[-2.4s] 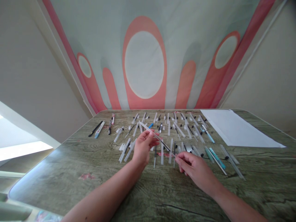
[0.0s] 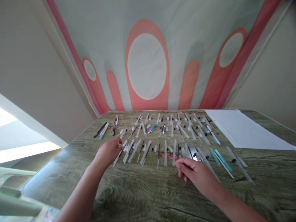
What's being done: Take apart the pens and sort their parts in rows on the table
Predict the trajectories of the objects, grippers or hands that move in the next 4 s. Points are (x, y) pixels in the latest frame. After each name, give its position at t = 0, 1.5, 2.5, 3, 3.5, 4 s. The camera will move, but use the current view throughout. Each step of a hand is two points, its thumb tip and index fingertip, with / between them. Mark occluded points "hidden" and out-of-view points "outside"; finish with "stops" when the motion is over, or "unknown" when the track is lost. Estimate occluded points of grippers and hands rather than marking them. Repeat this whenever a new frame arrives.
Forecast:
left hand: (125, 148)/(125, 147) (118, 144)/(117, 147) (113, 145)/(117, 142) (115, 149)/(117, 149) (115, 149)/(117, 148) (117, 149)/(120, 148)
right hand: (178, 165)/(175, 168) (172, 178)/(165, 171) (172, 179)/(165, 172) (172, 178)/(166, 174) (172, 179)/(166, 175) (173, 180)/(166, 177)

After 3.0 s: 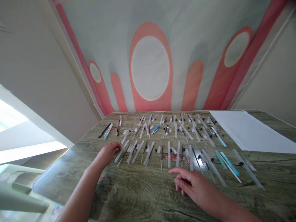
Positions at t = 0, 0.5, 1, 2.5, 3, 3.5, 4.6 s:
white translucent pen: (109, 130) (109, 130) (109, 130) (109, 130) (114, 124) (118, 119) (184, 167)
right hand: (176, 180)/(170, 176) (176, 180)/(169, 176) (177, 181)/(170, 178) (177, 181)/(171, 180) (177, 181)/(171, 179) (178, 177)/(172, 179) (186, 164)/(185, 179)

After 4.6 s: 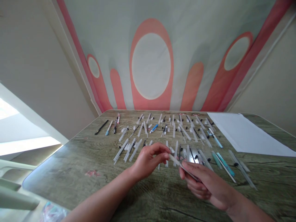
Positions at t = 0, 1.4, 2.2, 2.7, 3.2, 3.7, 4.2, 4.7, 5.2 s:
white translucent pen: (182, 166) (182, 162) (180, 156) (179, 154) (180, 152) (176, 150) (175, 150) (173, 155) (174, 159)
left hand: (169, 155)/(170, 155) (170, 161)/(174, 158) (164, 152)/(166, 153) (162, 150)/(165, 151) (165, 151)/(166, 150) (163, 150)/(164, 147) (165, 151)/(164, 147) (166, 152)/(165, 147) (161, 145)/(166, 143)
right hand: (184, 164)/(183, 178) (188, 160)/(184, 174) (188, 162)/(185, 161) (189, 160)/(184, 156) (190, 158)/(187, 155) (192, 158)/(191, 155) (193, 156)/(187, 154) (185, 162)/(181, 164) (182, 167)/(180, 177)

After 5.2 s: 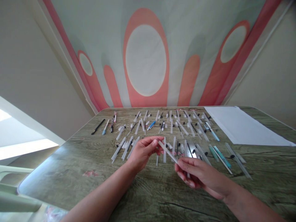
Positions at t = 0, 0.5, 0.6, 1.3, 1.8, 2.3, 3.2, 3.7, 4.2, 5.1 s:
white translucent pen: (171, 155) (170, 155) (170, 154) (142, 132) (166, 152) (168, 153) (184, 138) (233, 135) (222, 133) (224, 137)
left hand: (157, 142)/(163, 140) (159, 142)/(163, 141) (162, 144)/(166, 142) (138, 127)/(140, 124) (165, 146)/(168, 146) (166, 147)/(168, 149) (170, 153)/(172, 150) (173, 160)/(176, 161) (176, 165)/(178, 165) (175, 166)/(178, 167)
right hand: (179, 163)/(177, 173) (175, 162)/(175, 173) (175, 162)/(174, 173) (174, 168)/(172, 174) (175, 163)/(174, 171) (172, 167)/(177, 181) (186, 154)/(191, 164) (230, 141)/(237, 149) (223, 139)/(234, 147) (228, 136)/(221, 131)

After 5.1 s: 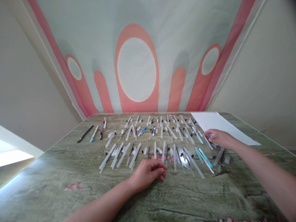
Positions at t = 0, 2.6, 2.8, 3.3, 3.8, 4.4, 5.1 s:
pen with black grip: (101, 133) (101, 133) (101, 133) (101, 133) (98, 137) (178, 168) (181, 165)
right hand: (210, 140)/(205, 135) (210, 136)/(209, 136) (191, 148)/(192, 150) (171, 180)/(176, 188) (171, 177)/(178, 185) (176, 150)/(167, 151) (181, 151)/(177, 160)

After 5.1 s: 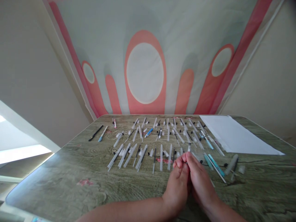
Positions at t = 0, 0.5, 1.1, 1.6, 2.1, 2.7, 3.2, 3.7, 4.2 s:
pen with black grip: (189, 170) (182, 151) (166, 164) (165, 164) (166, 164) (168, 164) (169, 165) stops
left hand: (188, 164)/(191, 164) (173, 154)/(171, 151) (156, 146)/(162, 145) (157, 147)/(161, 149) (157, 147)/(161, 148) (158, 148)/(162, 149) (158, 148)/(162, 149) (152, 142)/(154, 144) (161, 149)/(162, 150)
right hand: (189, 155)/(185, 164) (191, 152)/(189, 150) (172, 171)/(165, 179) (170, 171)/(169, 178) (173, 167)/(169, 175) stops

